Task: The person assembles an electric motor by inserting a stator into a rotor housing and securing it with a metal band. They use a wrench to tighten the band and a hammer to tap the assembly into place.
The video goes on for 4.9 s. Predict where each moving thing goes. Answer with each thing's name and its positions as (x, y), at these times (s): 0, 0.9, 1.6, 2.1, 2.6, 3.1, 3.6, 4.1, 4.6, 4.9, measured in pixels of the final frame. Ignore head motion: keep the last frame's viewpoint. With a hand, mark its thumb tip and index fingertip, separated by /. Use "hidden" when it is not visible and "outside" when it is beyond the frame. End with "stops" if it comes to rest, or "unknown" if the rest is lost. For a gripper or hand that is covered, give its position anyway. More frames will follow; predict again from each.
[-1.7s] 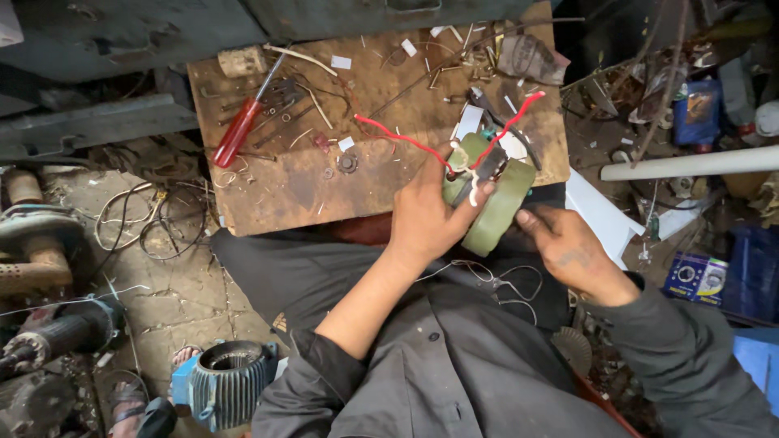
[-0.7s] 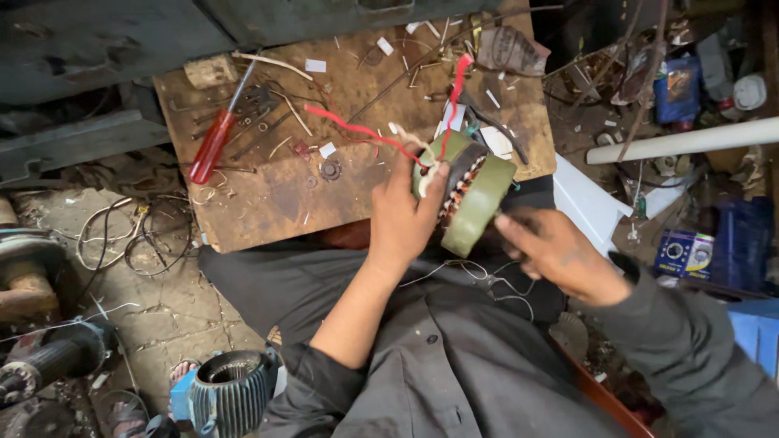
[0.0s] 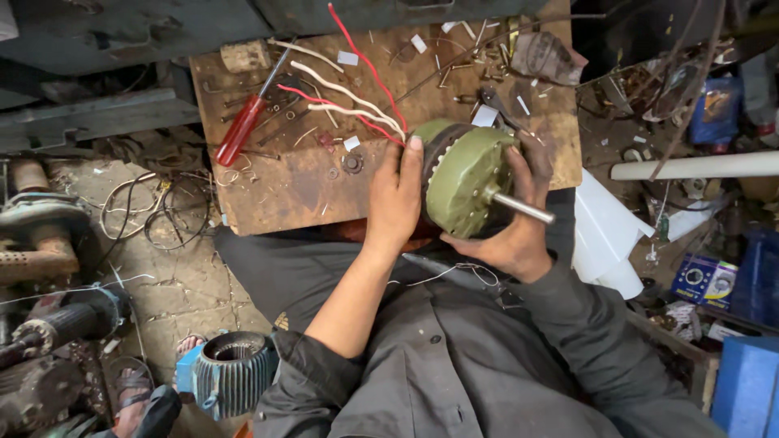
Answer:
green electric motor with red and white wires: (460, 176) (460, 184) (486, 193) (473, 185) (438, 194) (439, 199) (425, 141) stops
left hand: (415, 143)/(416, 135) (415, 161)/(404, 136) (467, 191)/(455, 143) (478, 199)/(439, 135) (440, 226)/(391, 156) (448, 251)/(402, 174) (435, 182)/(388, 111) (433, 192)/(387, 116) (440, 175)/(392, 113) (438, 182)/(393, 112)
right hand: (444, 234)/(511, 147) (488, 231)/(526, 170) (524, 229)/(528, 241) (516, 212)/(507, 243) (512, 201)/(506, 160) (506, 166)/(467, 155) (467, 190)/(473, 171) (479, 191)/(463, 199) (466, 198)/(458, 186) (460, 202)/(447, 202)

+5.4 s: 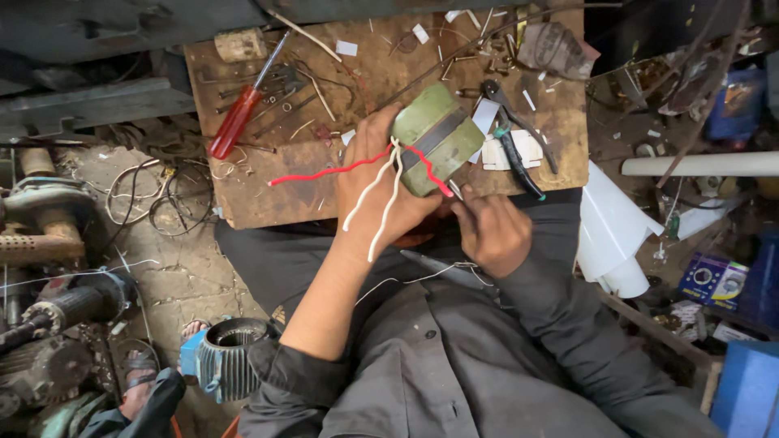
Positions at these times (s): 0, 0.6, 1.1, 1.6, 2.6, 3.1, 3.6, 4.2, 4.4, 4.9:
green electric motor with red and white wires: (436, 139) (435, 138) (433, 138) (430, 162) (450, 155) (492, 190) (445, 155) (446, 162) (446, 166) (449, 168)
left hand: (442, 189)/(400, 105) (443, 190)/(393, 104) (445, 186)/(394, 105) (398, 181)/(382, 136) (435, 197)/(400, 155) (550, 261)/(530, 235) (410, 195)/(405, 139) (382, 172)/(399, 131) (380, 168)/(417, 140) (381, 164)/(421, 140)
right hand: (461, 199)/(473, 190) (454, 203)/(467, 187) (486, 188)/(464, 194) (408, 231)/(478, 131) (458, 212)/(507, 123) (553, 225)/(510, 167) (421, 216)/(507, 139) (404, 219)/(485, 160) (400, 225)/(479, 170) (406, 228)/(475, 172)

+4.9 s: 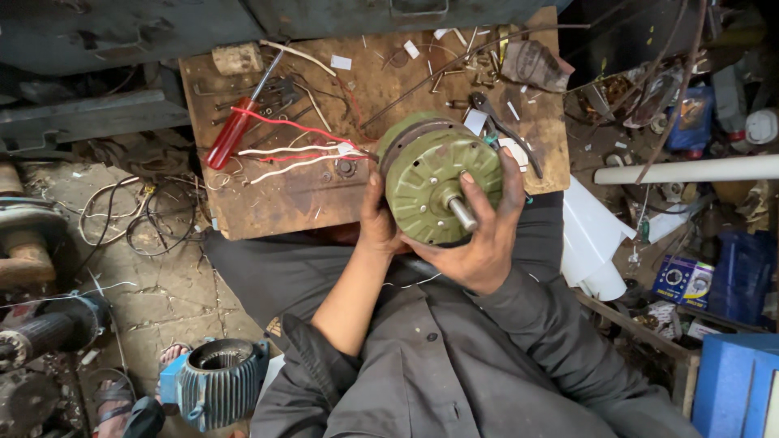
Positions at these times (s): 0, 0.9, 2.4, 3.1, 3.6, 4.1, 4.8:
left hand: (372, 176)/(409, 153) (374, 195)/(406, 154) (355, 189)/(409, 155) (358, 192)/(413, 154) (352, 180)/(406, 150) stops
right hand: (402, 234)/(469, 177) (405, 222)/(466, 164) (397, 228)/(452, 178) (398, 230)/(455, 178) (400, 230)/(453, 177) (397, 229)/(454, 181) (398, 229)/(451, 175)

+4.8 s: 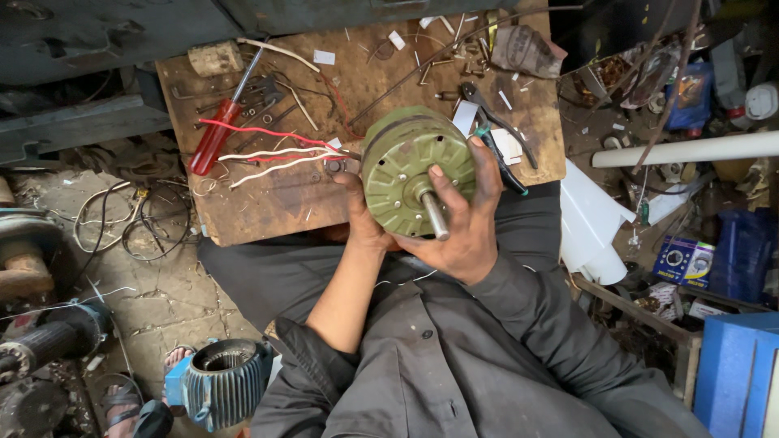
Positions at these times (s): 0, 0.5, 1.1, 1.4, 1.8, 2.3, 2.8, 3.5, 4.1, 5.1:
green electric motor with red and white wires: (417, 172) (419, 171) (427, 176) (418, 167) (395, 144) (387, 142) (387, 141) (389, 141) (388, 141) (374, 148)
left hand: (337, 177)/(398, 147) (338, 179)/(400, 146) (376, 184)/(387, 140) (424, 211)/(369, 134) (416, 180)/(342, 130) (411, 177)/(333, 127) (410, 178)/(334, 125) (411, 177)/(334, 128) (410, 177)/(333, 128) (408, 200)/(308, 131)
right hand: (388, 229)/(437, 173) (420, 252)/(480, 158) (457, 203)/(470, 123) (448, 209)/(462, 120) (439, 202)/(445, 184) (451, 182)/(429, 213) (432, 199)/(443, 215) (465, 176)/(449, 191) (447, 185)/(434, 204) (432, 195)/(437, 172)

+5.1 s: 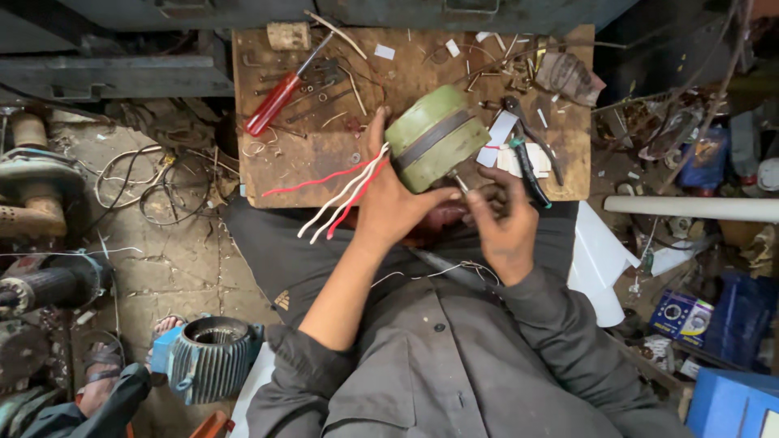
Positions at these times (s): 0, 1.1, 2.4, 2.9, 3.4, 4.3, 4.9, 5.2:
green electric motor with red and white wires: (436, 139) (433, 152) (448, 141) stops
long thin metal bolt: hidden hidden (485, 177) (489, 173) (480, 170) (496, 177) (477, 165) (481, 160)
left hand: (455, 192)/(381, 112) (312, 124)/(308, 118) (457, 126)/(429, 89) (460, 130)/(433, 94) (459, 130)/(435, 95) (458, 129)/(435, 96) (454, 133)/(434, 93) (455, 131)/(433, 90)
right hand: (476, 192)/(483, 173) (480, 193)/(484, 177) (494, 200)/(495, 185) (494, 192)/(496, 170) (495, 185)/(486, 167) (486, 183)/(507, 161) (483, 175)/(484, 171) (495, 165)/(497, 158)

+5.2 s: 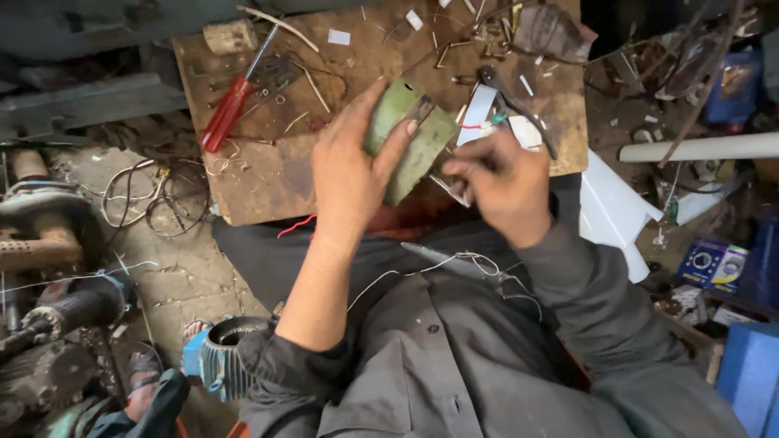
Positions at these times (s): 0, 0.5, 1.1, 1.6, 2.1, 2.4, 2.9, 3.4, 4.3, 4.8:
green electric motor with red and white wires: (408, 137) (400, 139) (397, 142) (405, 138) (410, 167) (415, 167) (417, 177) (418, 164) (405, 162) (411, 157)
left hand: (410, 126)/(379, 81) (398, 131)/(368, 89) (407, 143)/(337, 63) (432, 157)/(375, 97) (431, 170)/(405, 112) (436, 169)/(405, 115) (440, 174)/(406, 118) (438, 158)/(399, 114) (431, 154)/(400, 116) (438, 156)/(406, 115)
right hand: (463, 156)/(465, 147) (448, 144)/(455, 142) (426, 163)/(435, 106) (431, 184)/(459, 130) (368, 145)/(357, 126) (272, 85)/(268, 89) (273, 95)/(275, 84) (271, 76)/(251, 51) (463, 178)/(459, 164) (434, 192)/(466, 174)

